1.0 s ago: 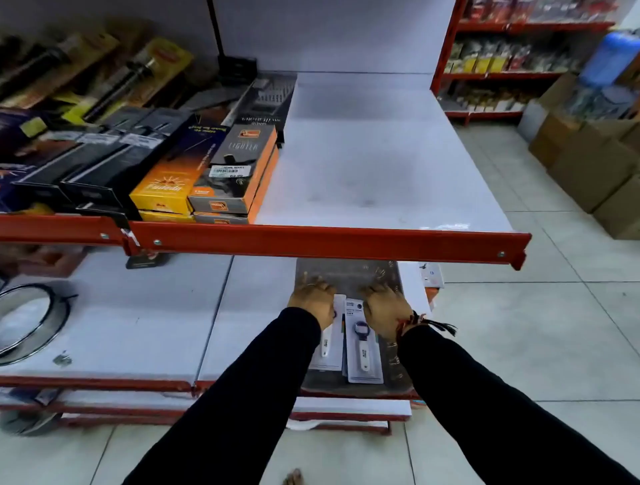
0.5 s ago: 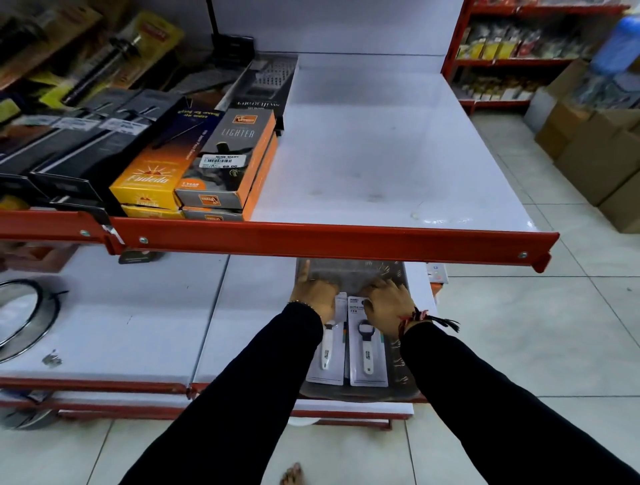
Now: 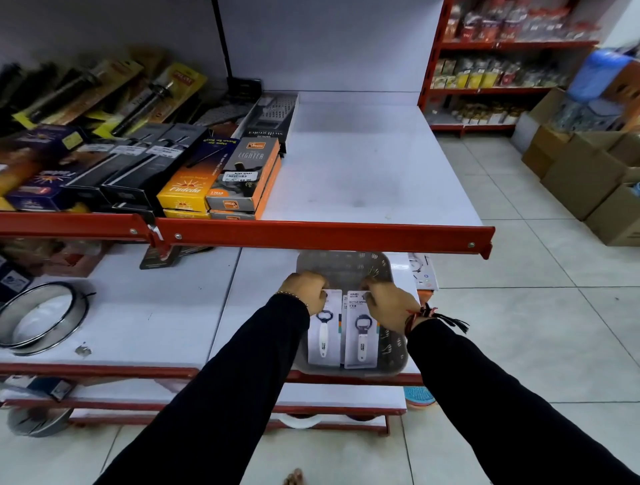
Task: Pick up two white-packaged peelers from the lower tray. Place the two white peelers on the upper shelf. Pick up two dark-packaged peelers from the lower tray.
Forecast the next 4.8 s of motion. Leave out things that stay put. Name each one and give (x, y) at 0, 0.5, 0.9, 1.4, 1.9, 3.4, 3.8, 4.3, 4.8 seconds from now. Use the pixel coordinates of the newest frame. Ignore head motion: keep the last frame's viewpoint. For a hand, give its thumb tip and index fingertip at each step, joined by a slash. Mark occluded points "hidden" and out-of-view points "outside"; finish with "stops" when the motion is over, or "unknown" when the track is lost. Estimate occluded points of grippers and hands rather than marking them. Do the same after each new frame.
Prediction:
packaged white-handled peeler: (325, 329) (322, 317) (313, 222) (297, 159) (303, 197) (298, 194) stops
packaged white-handled peeler: (362, 331) (385, 322) (397, 213) (352, 161) (350, 200) stops
packaged dark round-handled peeler: hidden (354, 329) (354, 329) (354, 329) (354, 329) (354, 329) (355, 335) (356, 327) (382, 321)
left hand: (319, 289)/(321, 288) (312, 259)/(320, 255) (297, 132)/(308, 124) (288, 102)/(290, 100) (301, 156)/(302, 153) (322, 298)/(323, 286) (325, 298)/(327, 290) (323, 294)/(328, 289) (319, 277)/(331, 264)
right hand: (369, 293)/(363, 287) (396, 276)/(384, 262) (422, 129)/(402, 119) (363, 106)/(351, 97) (353, 158)/(343, 161) (361, 305)/(356, 289) (362, 302)/(361, 300) (366, 289)/(359, 289) (390, 283)/(382, 273)

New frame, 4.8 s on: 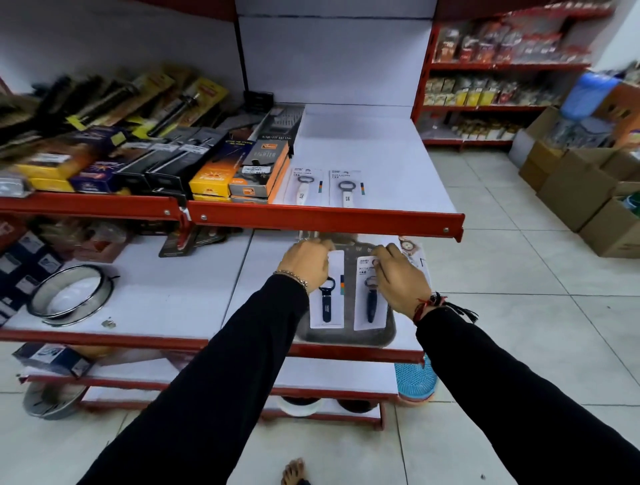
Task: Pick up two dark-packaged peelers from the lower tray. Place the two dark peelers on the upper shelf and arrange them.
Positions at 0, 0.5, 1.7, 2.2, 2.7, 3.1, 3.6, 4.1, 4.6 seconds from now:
packaged white-handled peeler: (304, 188) (304, 188) (304, 188) (309, 189) (313, 191) (308, 193) (312, 190) (299, 167) (299, 167)
packaged dark flat-handled peeler: (327, 292) (348, 244) (389, 183) (386, 195) (386, 195) (386, 195) (386, 195) (392, 186) (388, 187)
packaged dark round-handled peeler: (371, 294) (407, 244) (428, 191) (424, 198) hidden hidden hidden (423, 197) (417, 196)
left hand: (319, 256)/(329, 247) (339, 183)/(350, 175) (377, 159)/(384, 161) (351, 160)/(360, 156) (302, 201)/(308, 175) (308, 199)/(311, 174) (309, 196)/(312, 174) (395, 201)/(384, 178) (389, 203)/(378, 181)
right hand: (379, 262)/(373, 255) (422, 187)/(412, 183) (425, 160)/(419, 160) (411, 160)/(404, 156) (352, 197)/(351, 178) (342, 199)/(342, 179) (347, 194)/(345, 171) (428, 200)/(421, 181) (421, 198)/(417, 177)

